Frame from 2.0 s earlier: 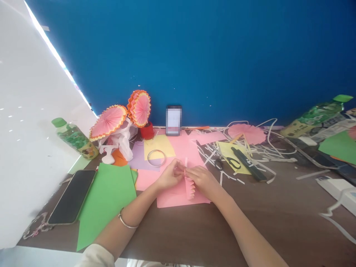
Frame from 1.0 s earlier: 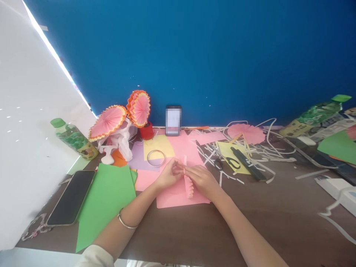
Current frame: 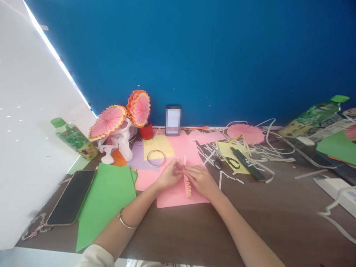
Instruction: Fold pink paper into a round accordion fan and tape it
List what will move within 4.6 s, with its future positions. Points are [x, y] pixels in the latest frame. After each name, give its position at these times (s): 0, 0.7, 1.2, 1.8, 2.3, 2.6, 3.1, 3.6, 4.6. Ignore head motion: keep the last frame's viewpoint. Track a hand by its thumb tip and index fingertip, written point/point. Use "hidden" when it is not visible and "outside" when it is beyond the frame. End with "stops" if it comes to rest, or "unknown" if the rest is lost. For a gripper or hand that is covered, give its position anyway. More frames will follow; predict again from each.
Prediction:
pink pleated paper fan with orange-yellow edge: [187, 182] [186, 181] [187, 181] [187, 182] [187, 182] [186, 182] [188, 182] [186, 182] [182, 174]
white tape backing strip: hidden hidden hidden hidden hidden hidden [186, 159] [188, 160] [220, 151]
left hand: [185, 175]/[181, 168] [185, 174]/[181, 167] [186, 172]/[180, 167] [184, 174]/[181, 167] [185, 173]/[181, 167] [184, 173]/[181, 167] [184, 172]/[180, 167] [184, 172]/[179, 167] [182, 168]/[175, 163]
right hand: [188, 172]/[181, 172] [188, 172]/[182, 170] [188, 173]/[182, 171] [188, 173]/[182, 170] [188, 173]/[183, 173] [188, 172]/[183, 172] [190, 173]/[185, 173] [190, 169]/[189, 171] [217, 163]/[214, 150]

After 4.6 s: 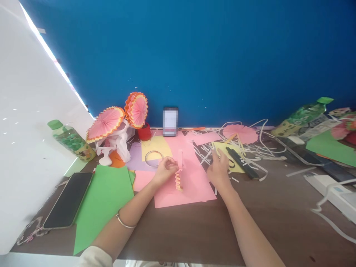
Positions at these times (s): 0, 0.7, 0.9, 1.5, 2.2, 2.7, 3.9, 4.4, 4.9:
pink pleated paper fan with orange-yellow edge: [179, 174] [180, 173] [181, 173] [189, 172] [188, 166] stops
left hand: [179, 168]/[173, 164] [180, 167]/[176, 161] [179, 165]/[178, 159] [180, 168]/[175, 160] [182, 171]/[176, 165] [182, 171]/[180, 163] [185, 179]/[187, 172] [185, 172]/[191, 171] [184, 172]/[189, 172]
right hand: [213, 162]/[210, 150] [186, 173]/[180, 173] [185, 174]/[179, 173] [183, 175]/[182, 168] [184, 173]/[184, 169] [183, 173]/[184, 169] [182, 175]/[186, 168] [185, 180]/[186, 158] [187, 171]/[189, 160]

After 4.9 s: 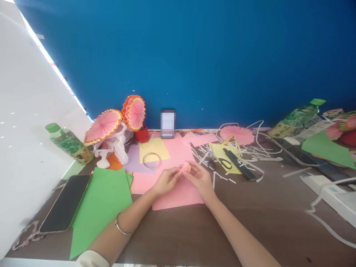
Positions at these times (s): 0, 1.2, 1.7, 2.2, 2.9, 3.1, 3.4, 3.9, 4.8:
pink pleated paper fan with orange-yellow edge: [186, 168] [178, 164] [174, 157] [176, 161] [178, 171] [179, 172] [179, 172] [179, 171] [181, 174]
left hand: [182, 173]/[186, 174] [180, 169]/[181, 163] [166, 158]/[167, 156] [169, 160]/[169, 157] [177, 167]/[175, 163] [179, 169]/[176, 165] [179, 169]/[176, 164] [178, 167]/[175, 164] [182, 171]/[178, 166]
right hand: [184, 173]/[186, 162] [189, 165]/[190, 161] [190, 164]/[192, 163] [189, 168]/[189, 161] [187, 169]/[188, 166] [188, 168]/[189, 167] [190, 166]/[189, 167] [190, 167]/[190, 170] [187, 169]/[187, 168]

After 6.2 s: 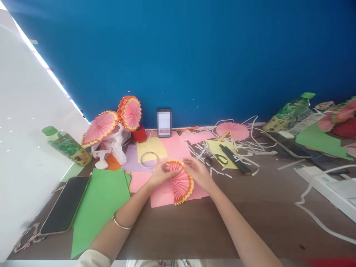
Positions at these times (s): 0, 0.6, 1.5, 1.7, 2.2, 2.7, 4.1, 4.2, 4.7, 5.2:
pink pleated paper fan with orange-yellow edge: [181, 180] [179, 175] [178, 162] [179, 162] [184, 163] [185, 169] [185, 162] stops
left hand: [178, 169]/[177, 164] [170, 161]/[170, 162] [172, 163]/[166, 158] [180, 174]/[174, 163] [173, 165]/[176, 166] [170, 167]/[169, 159] [165, 168]/[171, 169] stops
right hand: [183, 166]/[181, 162] [185, 164]/[185, 165] [183, 165]/[183, 163] [185, 163]/[185, 161] [191, 159]/[191, 158] [189, 161]/[188, 161] [194, 158]/[194, 158] stops

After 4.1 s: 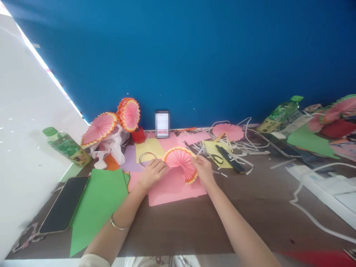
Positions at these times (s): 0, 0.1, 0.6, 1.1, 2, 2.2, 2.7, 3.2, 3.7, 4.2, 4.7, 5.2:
pink pleated paper fan with orange-yellow edge: [182, 162] [182, 162] [182, 162] [183, 162] [176, 161] [175, 160] [175, 160] [174, 162] [170, 163] [173, 161] stops
left hand: [163, 167]/[168, 168] [162, 167]/[168, 167] [164, 167]/[166, 165] [163, 166]/[168, 167] [162, 167]/[166, 168] [159, 168]/[165, 169] [161, 170]/[168, 170] [165, 177]/[170, 177] [174, 180]/[178, 180] [164, 172]/[173, 167] [165, 172]/[173, 168] [168, 171]/[174, 166]
right hand: [191, 157]/[191, 158] [191, 157]/[191, 158] [190, 158]/[191, 158] [190, 157]/[191, 159] [183, 168]/[185, 169] [183, 170]/[185, 172] [179, 169]/[182, 172] [180, 167]/[182, 171] [177, 167]/[179, 170] [179, 168]/[178, 168] [184, 167]/[182, 168] [182, 172]/[180, 173]

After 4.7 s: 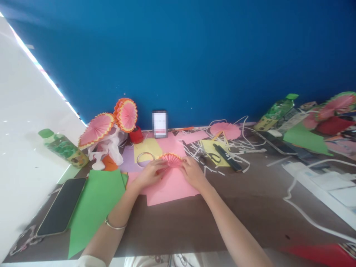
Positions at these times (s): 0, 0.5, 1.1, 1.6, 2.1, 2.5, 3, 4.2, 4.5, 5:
left hand: [163, 172]/[171, 167] [166, 170]/[172, 166] [164, 174]/[169, 170] [161, 173]/[167, 172] [159, 170]/[165, 170] [165, 173]/[166, 177] [166, 176]/[168, 181] [165, 173]/[166, 176] [164, 168]/[165, 169] [158, 160]/[155, 151]
right hand: [182, 166]/[180, 167] [180, 171]/[178, 173] [173, 175]/[171, 178] [173, 176]/[172, 177] [173, 176]/[173, 177] [175, 176]/[173, 175] [175, 178]/[175, 176] [190, 164]/[186, 160] [180, 164]/[185, 156] [181, 163]/[186, 153]

